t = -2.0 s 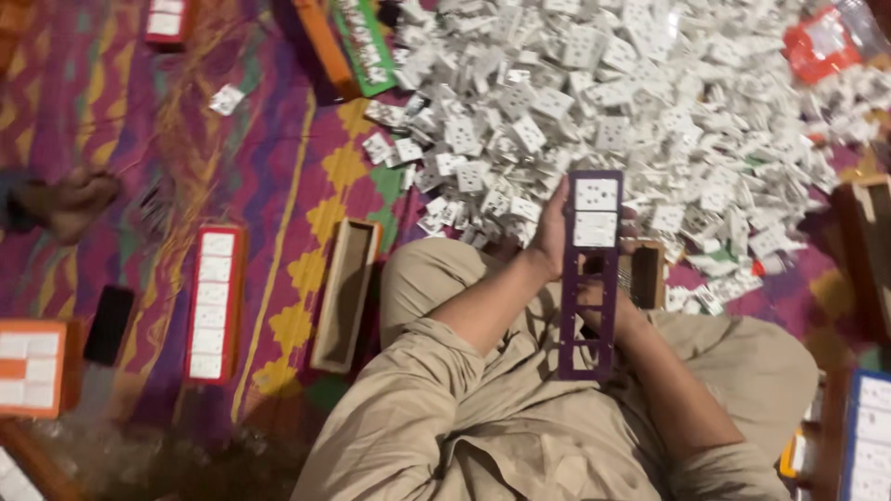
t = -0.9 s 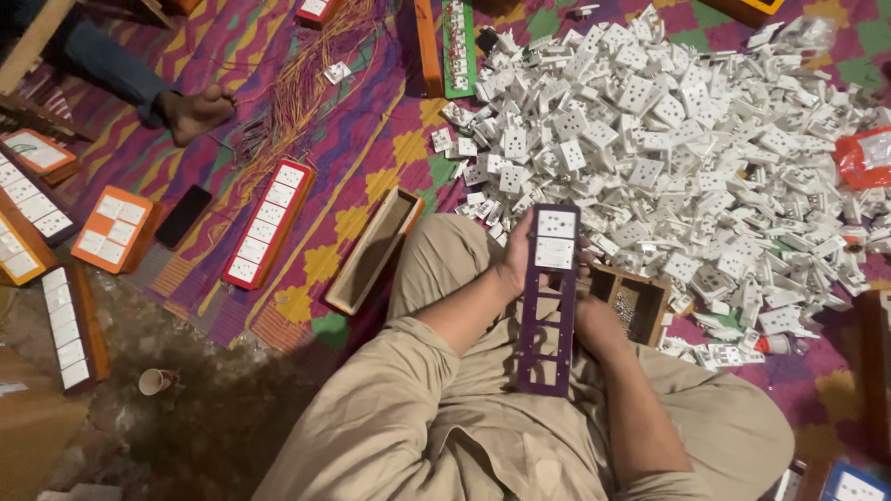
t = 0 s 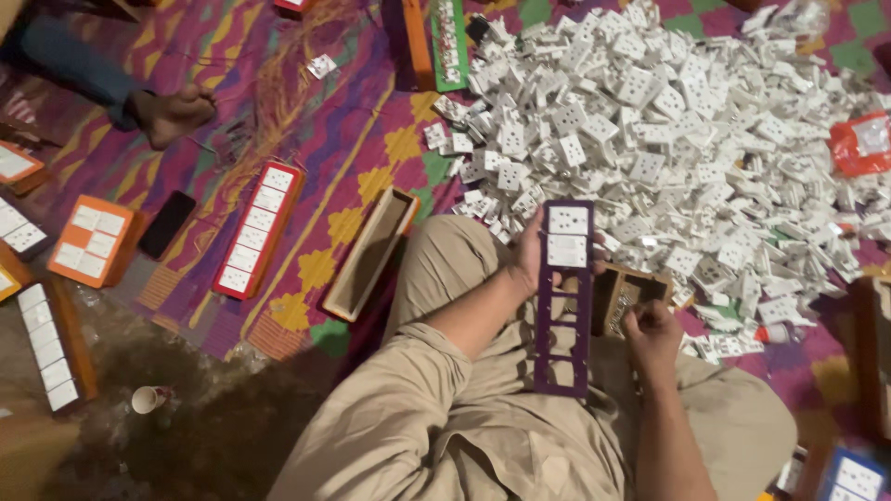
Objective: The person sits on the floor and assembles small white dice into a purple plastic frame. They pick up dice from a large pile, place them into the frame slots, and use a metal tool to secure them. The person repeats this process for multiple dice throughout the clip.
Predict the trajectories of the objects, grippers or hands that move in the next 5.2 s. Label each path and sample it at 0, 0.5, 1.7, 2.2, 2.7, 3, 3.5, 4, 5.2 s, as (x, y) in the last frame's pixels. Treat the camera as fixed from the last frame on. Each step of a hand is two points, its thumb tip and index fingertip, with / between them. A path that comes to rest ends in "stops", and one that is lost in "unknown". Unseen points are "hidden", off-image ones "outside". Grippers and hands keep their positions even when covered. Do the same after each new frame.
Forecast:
purple frame with white socket modules: (564, 296) (552, 296) (590, 293) (583, 294) (576, 298) (572, 298) (577, 298) (584, 294) (579, 300)
left hand: (536, 195)/(596, 214) (533, 194)/(590, 213) (552, 215)/(608, 229) (546, 216)/(594, 226) (540, 214)/(589, 227) (533, 212)/(588, 217) (539, 212)/(593, 222) (547, 212)/(600, 226) (544, 209)/(596, 219)
right hand: (618, 308)/(623, 310) (559, 310)/(549, 295) (639, 277)/(642, 274) (579, 263)/(582, 256) (567, 265)/(568, 260) (551, 276)/(555, 260) (559, 282)/(563, 258) stops

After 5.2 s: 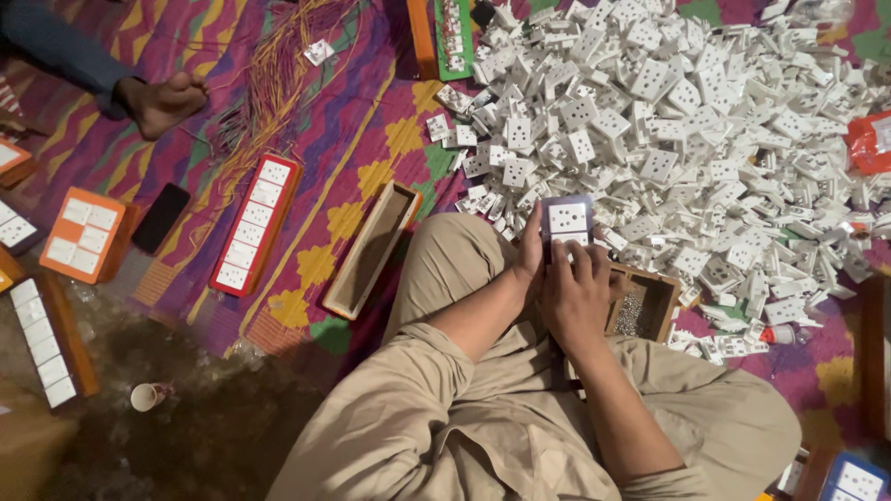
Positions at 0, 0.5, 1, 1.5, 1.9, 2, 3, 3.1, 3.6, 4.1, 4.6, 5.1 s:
purple frame with white socket modules: (571, 288) (575, 294) (587, 283) (597, 276) (599, 279) (602, 281) (586, 266) (586, 267) (579, 292) (574, 335) (586, 335) (592, 328)
left hand: (536, 192)/(591, 202) (543, 197)/(596, 209) (554, 192)/(607, 207) (563, 191)/(615, 204) (565, 196)/(615, 210) (566, 196)/(617, 211) (578, 173)/(622, 194) (579, 174)/(621, 194) (578, 194)/(611, 212) (560, 227)/(593, 239) (568, 230)/(612, 244) (575, 235)/(625, 258)
right hand: (551, 268)/(558, 242) (555, 277)/(564, 248) (563, 267)/(580, 236) (576, 261)/(588, 232) (588, 272)/(606, 237) (596, 271)/(619, 238) (573, 241)/(584, 216) (575, 246)/(585, 223) (580, 256)/(584, 249) (570, 297)/(575, 285) (566, 305)/(610, 267) (658, 371)/(577, 201)

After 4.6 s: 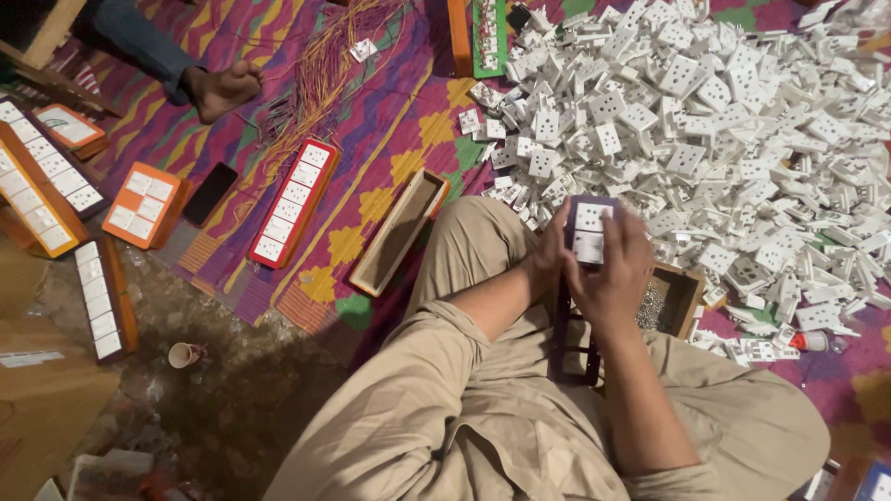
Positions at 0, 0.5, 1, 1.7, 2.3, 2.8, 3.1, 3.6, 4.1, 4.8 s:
purple frame with white socket modules: (585, 288) (592, 284) (589, 283) (592, 279) (593, 280) (597, 281) (593, 279) (592, 278) (595, 279) (635, 198)
left hand: (571, 185)/(614, 200) (579, 191)/(628, 217) (572, 185)/(627, 212) (576, 183)/(621, 201) (579, 183)/(631, 211) (577, 194)/(629, 219) (570, 196)/(623, 224) (578, 187)/(632, 232) (581, 181)/(636, 201) (616, 105)/(679, 127)
right hand: (564, 251)/(607, 210) (616, 226)/(551, 77) (435, 381)/(369, 227) (571, 269)/(587, 231) (530, 288)/(556, 214) (449, 407)/(481, 259) (450, 383)/(490, 250) (622, 350)/(563, 337) (569, 274)/(588, 258) (682, 234)/(696, 217)

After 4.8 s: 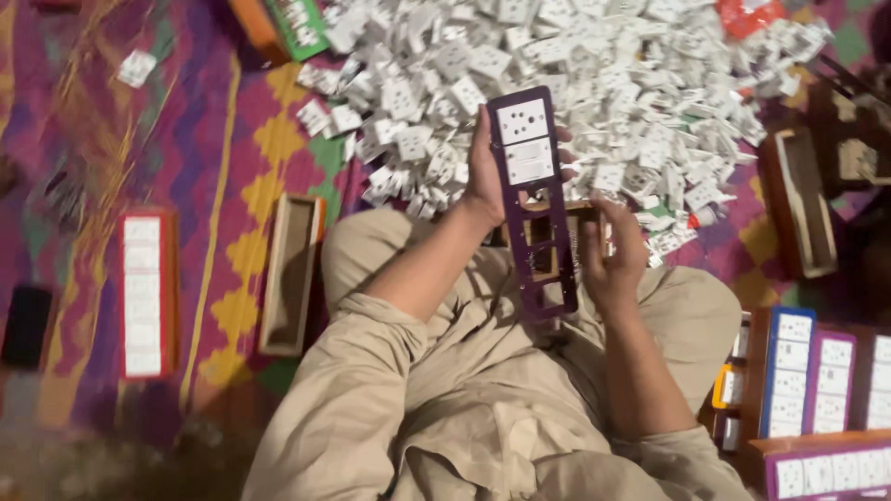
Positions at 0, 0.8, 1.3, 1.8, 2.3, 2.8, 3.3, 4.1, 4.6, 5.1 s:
purple frame with white socket modules: (533, 203) (547, 213) (547, 222) (519, 191) (514, 256) (521, 269) (522, 253) (525, 246) (522, 255) (516, 251)
left hand: (476, 108)/(551, 113) (512, 129)/(573, 156) (515, 145)/(565, 162) (463, 102)/(530, 101) (442, 164)/(515, 166) (466, 174)/(533, 185) (471, 170)/(535, 171) (483, 166)/(544, 171) (481, 168)/(545, 176) (453, 158)/(519, 156)
right hand: (590, 224)/(598, 203) (544, 195)/(549, 168) (542, 190)/(546, 182) (585, 195)/(590, 193) (533, 269)/(525, 245) (553, 254)/(545, 249) (551, 219)/(556, 213) (548, 206)/(547, 207) (544, 217)/(542, 213) (545, 249)/(539, 230)

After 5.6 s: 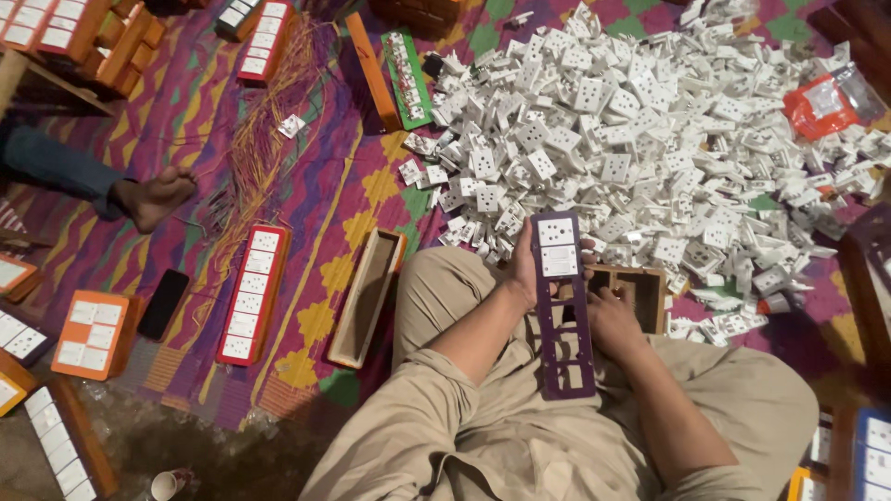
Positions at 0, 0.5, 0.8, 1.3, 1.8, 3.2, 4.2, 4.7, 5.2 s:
purple frame with white socket modules: (562, 303) (563, 306) (566, 292) (555, 233) (552, 224) (558, 242) (561, 282) (557, 264) (555, 253)
left hand: (523, 208)/(586, 220) (521, 211)/(579, 216) (522, 205)/(584, 214) (506, 168)/(565, 168) (504, 164)/(560, 161) (514, 173)/(573, 180) (519, 197)/(570, 200) stops
right hand: (579, 315)/(575, 309) (585, 311)/(576, 307) (597, 301)/(600, 298) (626, 247)/(621, 234) (590, 224)/(583, 209) (570, 247)/(576, 218) (584, 313)/(586, 306) (586, 244)/(590, 240) (548, 228)/(554, 222)

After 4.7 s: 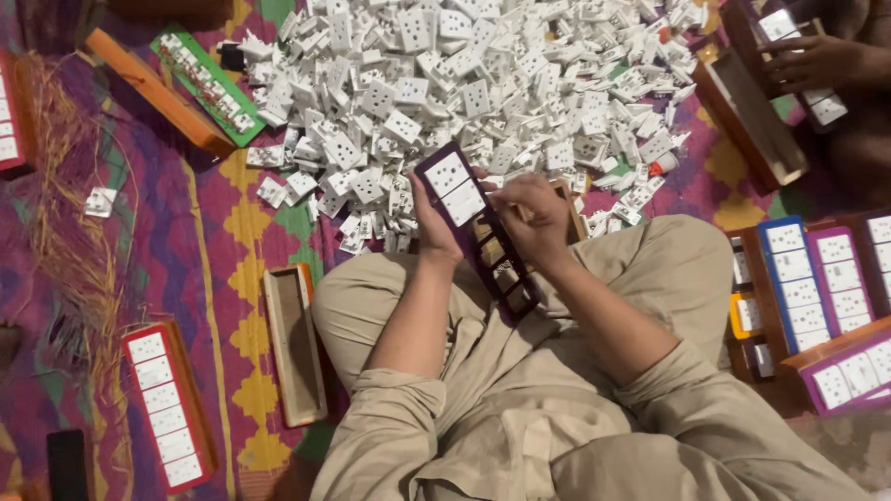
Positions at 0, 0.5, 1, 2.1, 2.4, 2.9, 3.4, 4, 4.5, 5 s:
left hand: (404, 176)/(465, 163) (405, 173)/(457, 158) (405, 175)/(465, 162) (395, 179)/(453, 165) (394, 179)/(450, 168) (393, 182)/(449, 170) (399, 185)/(452, 173) (407, 179)/(459, 170) (411, 175)/(456, 168) (385, 180)/(433, 158)
right hand: (494, 201)/(496, 197) (450, 202)/(453, 194) (451, 208)/(446, 200) (447, 240)/(446, 201) (441, 245)/(437, 208) (444, 250)/(448, 207) (443, 241)/(442, 210) (463, 218)/(459, 202) (461, 212)/(454, 203) (500, 199)/(503, 194)

